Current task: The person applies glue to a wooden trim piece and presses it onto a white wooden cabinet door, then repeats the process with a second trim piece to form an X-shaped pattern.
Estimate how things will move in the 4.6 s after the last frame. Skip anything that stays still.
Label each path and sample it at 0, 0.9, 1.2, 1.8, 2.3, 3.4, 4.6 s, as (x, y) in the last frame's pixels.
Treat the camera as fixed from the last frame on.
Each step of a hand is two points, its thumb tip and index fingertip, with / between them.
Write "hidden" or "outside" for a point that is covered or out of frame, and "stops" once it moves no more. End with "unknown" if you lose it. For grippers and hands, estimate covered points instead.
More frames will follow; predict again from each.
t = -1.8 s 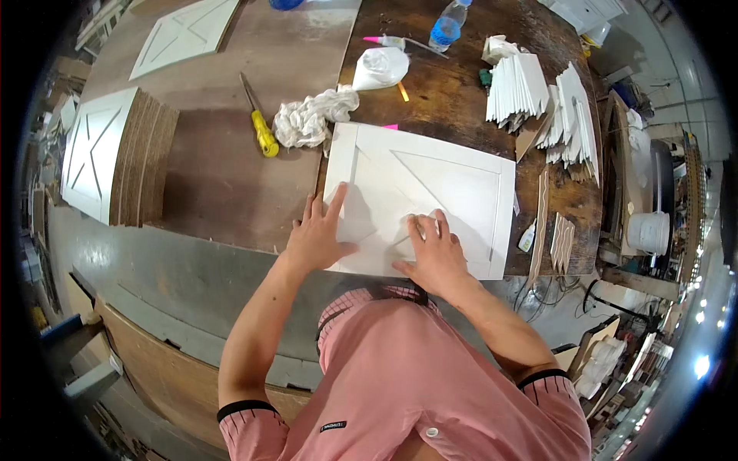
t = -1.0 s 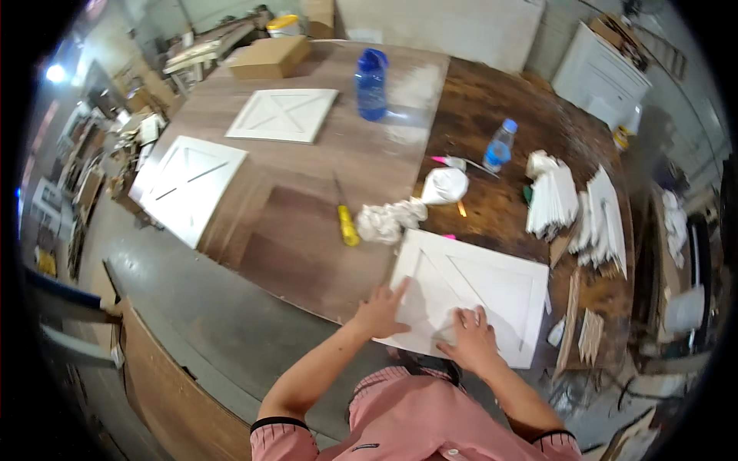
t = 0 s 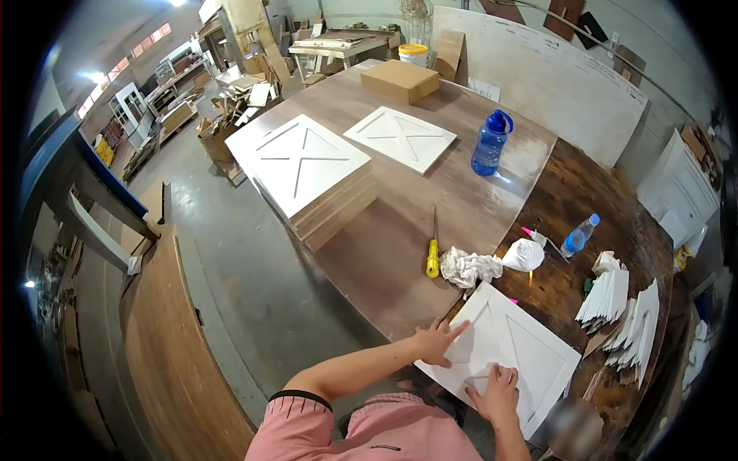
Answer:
left hand: (443, 367)/(467, 321) (441, 366)/(462, 320) (433, 359)/(458, 313) (436, 355)/(455, 310) (434, 355)/(454, 311) (424, 354)/(447, 307) (421, 348)/(450, 311)
right hand: (466, 393)/(496, 368) (461, 389)/(489, 367) (454, 380)/(484, 360) (449, 375)/(480, 357) (450, 378)/(481, 359) (452, 379)/(481, 361) (460, 373)/(483, 356)

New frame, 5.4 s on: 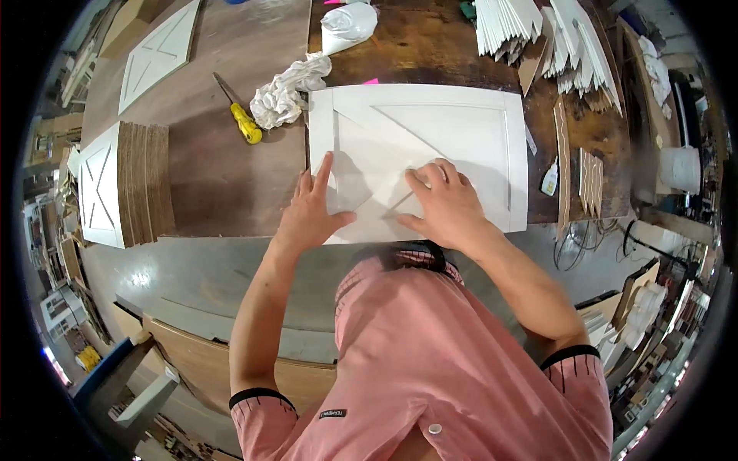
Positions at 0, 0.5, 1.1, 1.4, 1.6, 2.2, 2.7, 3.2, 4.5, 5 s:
small white glue bottle: (550, 180) (550, 180) (550, 180) (550, 180) (550, 180) (550, 180) (550, 180) (545, 178) (470, 155) (472, 154)
left hand: (348, 217)/(325, 152) (350, 219)/(330, 156) (343, 194)/(334, 155) (476, 460)/(536, 442) outside (404, 216)/(410, 173) (399, 210)/(408, 177) (399, 179)/(405, 151) (336, 134)/(323, 107) (337, 134)/(323, 105)
right hand: (405, 217)/(415, 174) (491, 176)/(507, 153) (490, 175)/(503, 155) (488, 174)/(503, 155) (485, 173)/(500, 156) (475, 181)/(488, 163) (474, 184)/(485, 167) (550, 185)/(559, 181) (468, 160)/(469, 151) (466, 160)/(468, 148)

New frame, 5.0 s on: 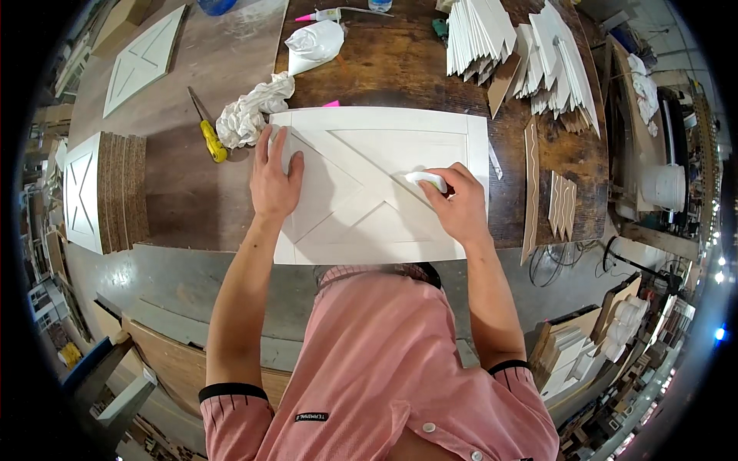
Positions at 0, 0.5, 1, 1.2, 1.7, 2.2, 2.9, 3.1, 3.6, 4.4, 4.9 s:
small white glue bottle: (429, 180) (428, 181) (439, 174) (435, 167) (424, 169) (425, 172) (492, 178) (498, 184) (500, 314) hidden hidden
left hand: (297, 156)/(284, 128) (297, 155)/(284, 129) (296, 155)/(283, 128) (296, 155)/(283, 129) (298, 155)/(284, 128) (298, 155)/(285, 128) (291, 153)/(280, 128) (291, 151)/(280, 127) (283, 154)/(271, 129) (280, 102)/(281, 92) (306, 31)/(305, 24)
right hand: (422, 186)/(425, 174) (424, 185)/(427, 173) (430, 178)/(435, 167) (428, 173)/(434, 163) (412, 174)/(420, 164) (413, 175)/(423, 167) (493, 191)/(496, 180) (500, 197)/(503, 186) (505, 314)/(501, 309) (525, 268)/(522, 264) (498, 270)/(495, 268)

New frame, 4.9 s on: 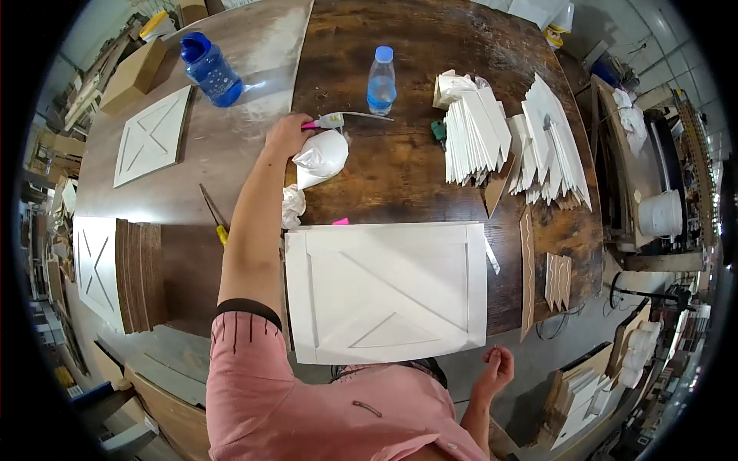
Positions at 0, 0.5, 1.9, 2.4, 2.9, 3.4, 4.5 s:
small white glue bottle: (330, 121) (339, 205) (397, 339) (404, 353) (463, 308) (435, 283) (479, 268)
pink glue bottle cap: (308, 126) (310, 205) hidden (276, 379) (320, 383) hidden hidden
left hand: (310, 129)/(309, 120) (307, 209)/(307, 205) (266, 354)/(273, 354) (261, 360)/(258, 356) (266, 292)/(259, 280) stops
right hand: (499, 350)/(495, 348) (458, 305)/(460, 292) (401, 344)/(392, 328) (408, 358)/(408, 341) (463, 307)/(457, 295) (431, 282)/(432, 276) (472, 262)/(470, 259)

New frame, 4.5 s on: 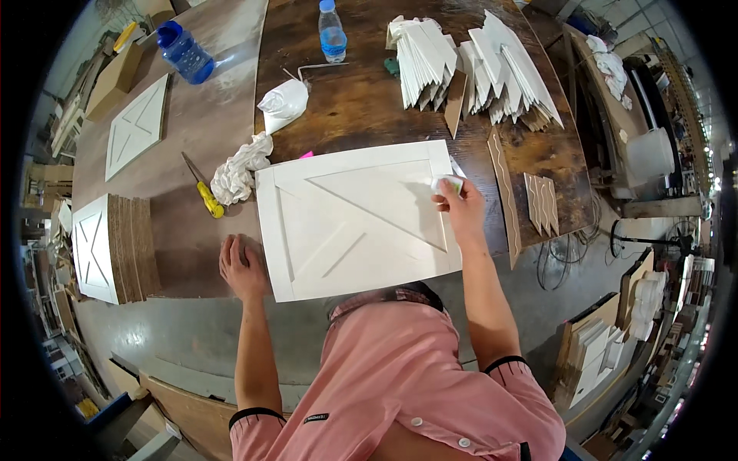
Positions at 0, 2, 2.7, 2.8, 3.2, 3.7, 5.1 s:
small white glue bottle: (447, 186) (475, 185) stops
short pointed white trim piece: hidden (530, 198) (521, 199) (514, 196) (433, 204) (386, 264) (400, 187)
left hand: (248, 250)/(237, 235) (241, 249)/(232, 235) (243, 229)/(233, 217) (239, 219)/(233, 210) (241, 240)/(239, 235) (359, 263)/(373, 250) (391, 193)/(384, 168)
right hand: (441, 182)/(440, 181) (530, 215)/(538, 212) (523, 238)/(519, 229) (516, 240)/(512, 229) (455, 245)/(446, 238) (414, 273)/(401, 277) (467, 214)/(458, 209)

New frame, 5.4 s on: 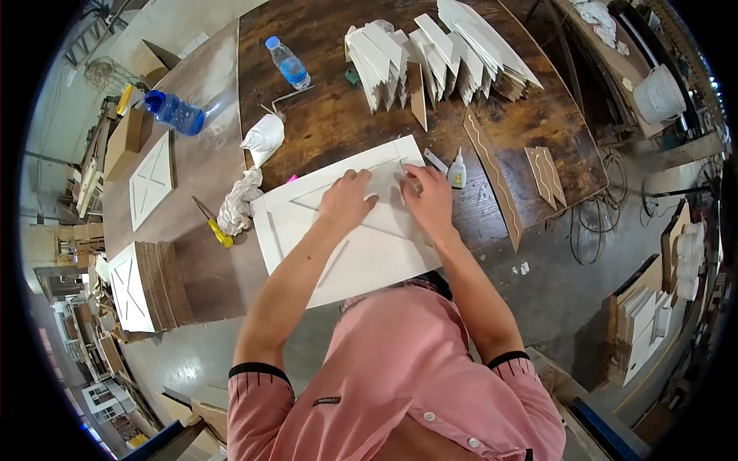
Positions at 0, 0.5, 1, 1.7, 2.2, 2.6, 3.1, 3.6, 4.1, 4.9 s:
right hand: (405, 184)/(408, 167) (396, 190)/(399, 168) (396, 191)/(396, 169) (396, 191)/(396, 170) (396, 191)/(395, 172) (398, 189)/(395, 172) (397, 189)/(393, 171) (396, 189)/(394, 173) (389, 192)/(386, 175) (391, 196)/(386, 179)

